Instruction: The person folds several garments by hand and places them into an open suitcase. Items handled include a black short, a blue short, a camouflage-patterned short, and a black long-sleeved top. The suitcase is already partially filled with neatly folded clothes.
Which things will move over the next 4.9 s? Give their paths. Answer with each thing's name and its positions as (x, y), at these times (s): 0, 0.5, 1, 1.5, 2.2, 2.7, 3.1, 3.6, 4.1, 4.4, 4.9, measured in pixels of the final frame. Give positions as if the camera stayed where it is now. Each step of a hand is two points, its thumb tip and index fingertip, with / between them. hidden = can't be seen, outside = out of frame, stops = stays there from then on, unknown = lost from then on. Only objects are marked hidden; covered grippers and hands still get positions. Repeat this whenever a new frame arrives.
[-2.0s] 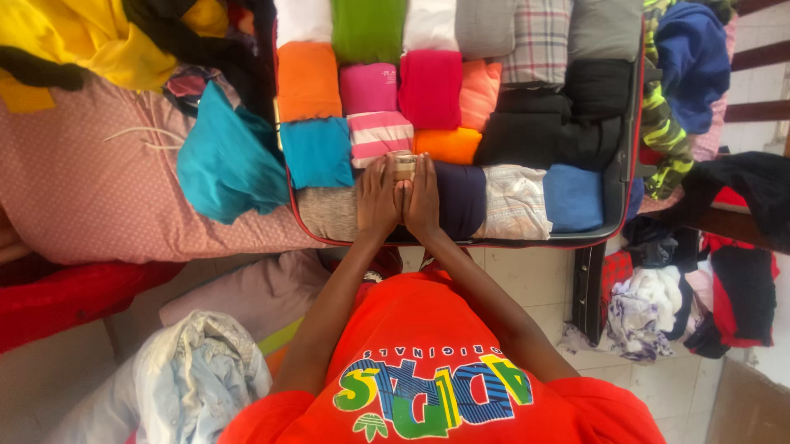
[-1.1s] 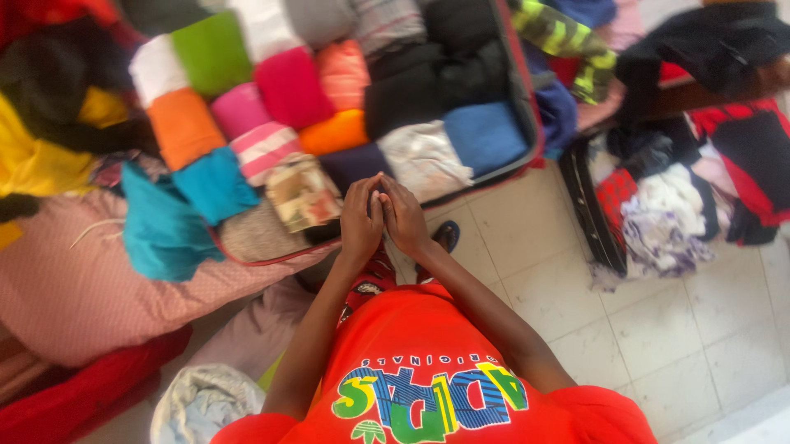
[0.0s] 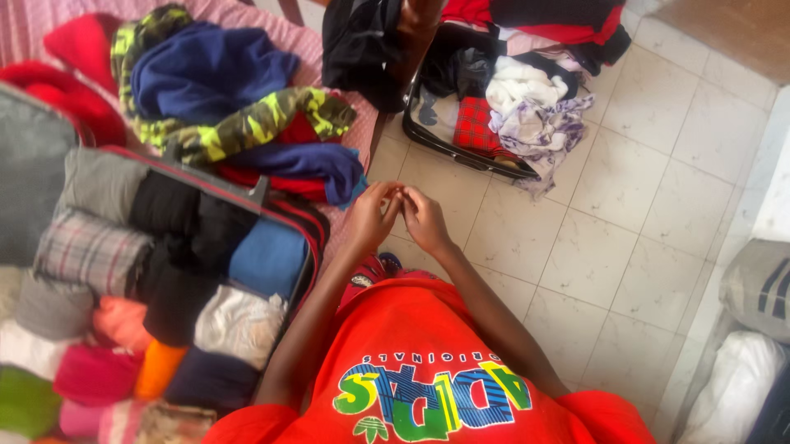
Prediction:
black shorts: (363, 49) (363, 49) (418, 44) (442, 127) (417, 176) (454, 229) (460, 236) (481, 262) (485, 279) (462, 287) (453, 305)
left hand: (399, 195)/(399, 186) (413, 134)/(419, 128) (389, 103)/(420, 100) (444, 141)/(442, 114) (425, 223)/(427, 201) (458, 239)/(454, 225) (428, 273)/(421, 257) (450, 300)/(439, 284) (451, 317)/(443, 321) (422, 337)/(412, 336) (420, 384)/(410, 382)
right hand: (403, 198)/(399, 193) (429, 101)/(438, 75) (433, 110)/(426, 126) (485, 78)/(476, 91) (483, 210)/(452, 197) (483, 217)/(461, 216) (520, 202)/(479, 190) (534, 231)/(517, 217) (535, 248)/(526, 232) (525, 254)/(518, 242) (518, 267)/(525, 263)

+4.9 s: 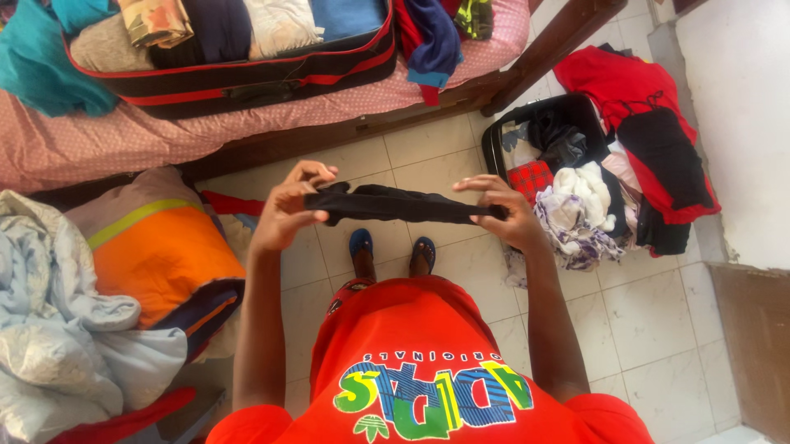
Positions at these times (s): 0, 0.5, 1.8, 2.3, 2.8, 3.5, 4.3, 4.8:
black shorts: (400, 205) (340, 205) (375, 211) (387, 201) (382, 205) (326, 181) (370, 224) (349, 202)
left hand: (328, 219)/(319, 213) (248, 189)/(253, 195) (328, 262)/(320, 242) (299, 216)/(288, 216) (297, 194)/(282, 205) (356, 217)/(327, 211) (342, 271)/(309, 247) (275, 207)/(245, 211)
right hand: (474, 221)/(483, 221) (463, 225)/(465, 214) (403, 179)/(400, 167) (475, 195)/(485, 192) (482, 201)/(474, 196) (387, 204)/(385, 189) (384, 187)/(379, 175) (442, 176)/(440, 170)

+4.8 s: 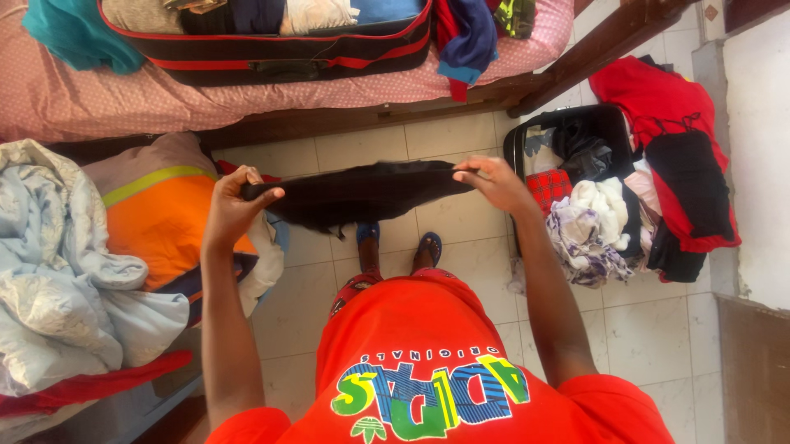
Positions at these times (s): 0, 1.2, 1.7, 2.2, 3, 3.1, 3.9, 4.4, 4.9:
black shorts: (360, 195) (415, 217) (399, 187) (385, 157) (414, 211) (415, 211) (431, 200) (419, 200) (405, 183)
left hand: (286, 192)/(255, 194) (315, 225)/(306, 220) (327, 180)/(328, 184) (387, 190)/(394, 179) (376, 205)/(387, 188) (380, 211)/(387, 185) (393, 219)/(389, 210) (384, 220)/(369, 215) (374, 167)/(365, 142)
right hand: (456, 178)/(454, 172) (524, 215)/(536, 209) (476, 153)/(480, 162) (394, 192)/(416, 187) (445, 200)/(467, 203) (446, 204)/(470, 206) (475, 185)/(493, 186) (464, 197)/(464, 186) (451, 155)/(447, 146)

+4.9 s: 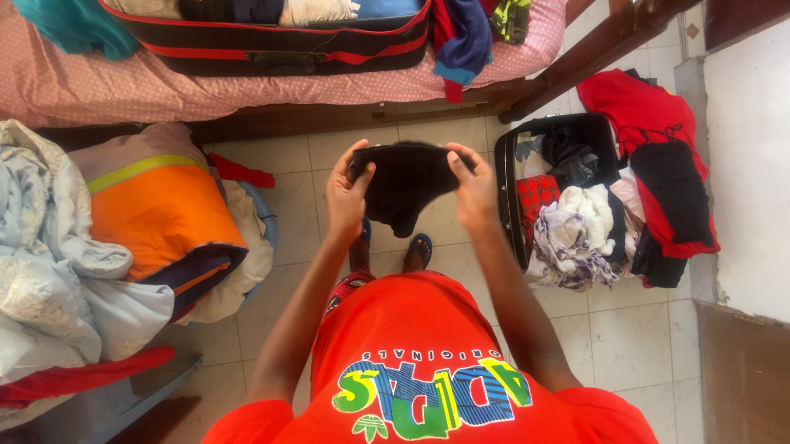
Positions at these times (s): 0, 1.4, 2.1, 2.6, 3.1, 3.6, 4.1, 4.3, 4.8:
black shorts: (406, 183) (406, 164) (387, 185) (407, 189) (404, 199) (410, 177) (387, 160) (402, 159) (423, 181)
left hand: (376, 165)/(367, 140) (415, 190)/(407, 194) (318, 128)/(358, 128) (412, 208)/(408, 197) (394, 192)/(392, 188) (403, 188)/(403, 188) (410, 185)/(407, 199) (413, 201)/(422, 197) (413, 209)/(385, 138)
right hand: (452, 156)/(448, 147) (460, 158)/(442, 97) (432, 196)/(422, 207) (437, 171)/(421, 157) (429, 187)/(417, 178) (418, 193)/(451, 149) (417, 185)/(436, 147) (432, 170)/(441, 135) (438, 167)/(424, 147)

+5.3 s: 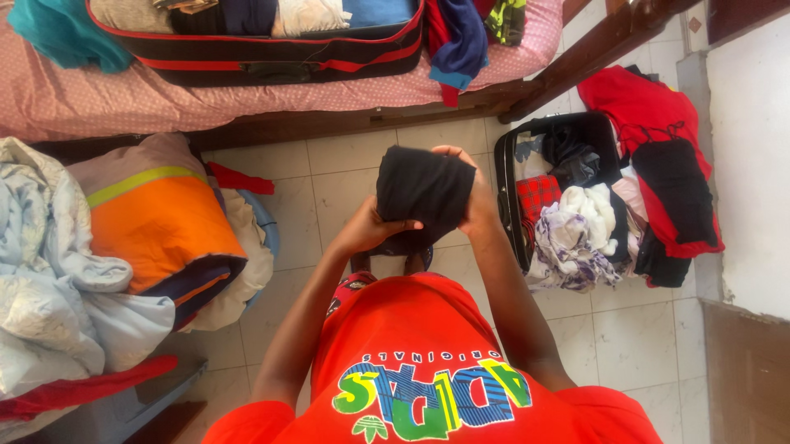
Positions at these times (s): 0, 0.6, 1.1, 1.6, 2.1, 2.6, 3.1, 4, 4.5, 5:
black shorts: (422, 194) (413, 201) (410, 213) (410, 195) (412, 197) (421, 196) (413, 201) (415, 195) (414, 199) (428, 190)
left hand: (418, 227)/(414, 211) (418, 226)/(417, 203) (401, 218)/(409, 204) (393, 197)/(373, 181) (404, 229)/(398, 215) (401, 220)/(391, 191) (400, 224)/(386, 156) (415, 188)/(387, 172) (402, 183)/(388, 174) (413, 232)/(409, 214)
right hand: (449, 159)/(435, 151) (430, 212)/(407, 179) (407, 220)/(412, 188) (417, 196)/(421, 177) (428, 194)/(431, 185) (448, 177)/(431, 177) (437, 190)/(412, 191) (434, 200)/(425, 191) (414, 195)/(412, 182) (452, 169)/(446, 162)

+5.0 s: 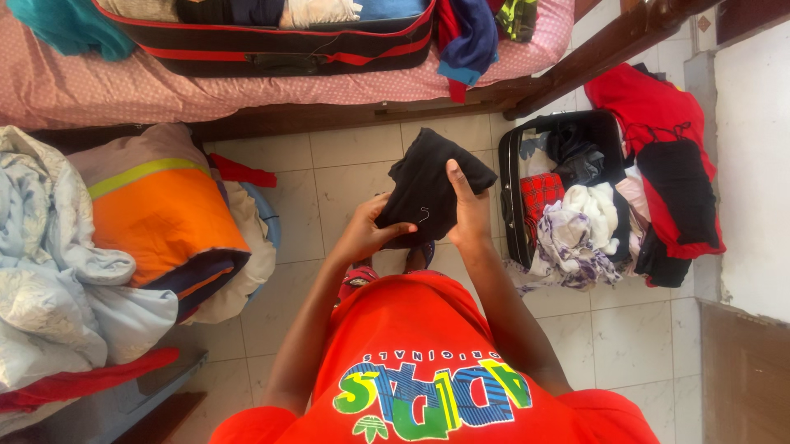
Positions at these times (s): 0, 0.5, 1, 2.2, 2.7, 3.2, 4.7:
black shorts: (430, 187) (413, 193) (399, 214) (325, 58) (275, 19) outside outside
left hand: (414, 229)/(410, 211) (394, 209)/(390, 189) (386, 222)/(393, 174) (320, 114)/(314, 105) (271, 12)/(265, 6) outside outside
right hand: (453, 166)/(447, 159) (443, 177)/(418, 178) (418, 186)/(411, 185) (324, 59)/(333, 49) (289, 31)/(289, 35) outside outside

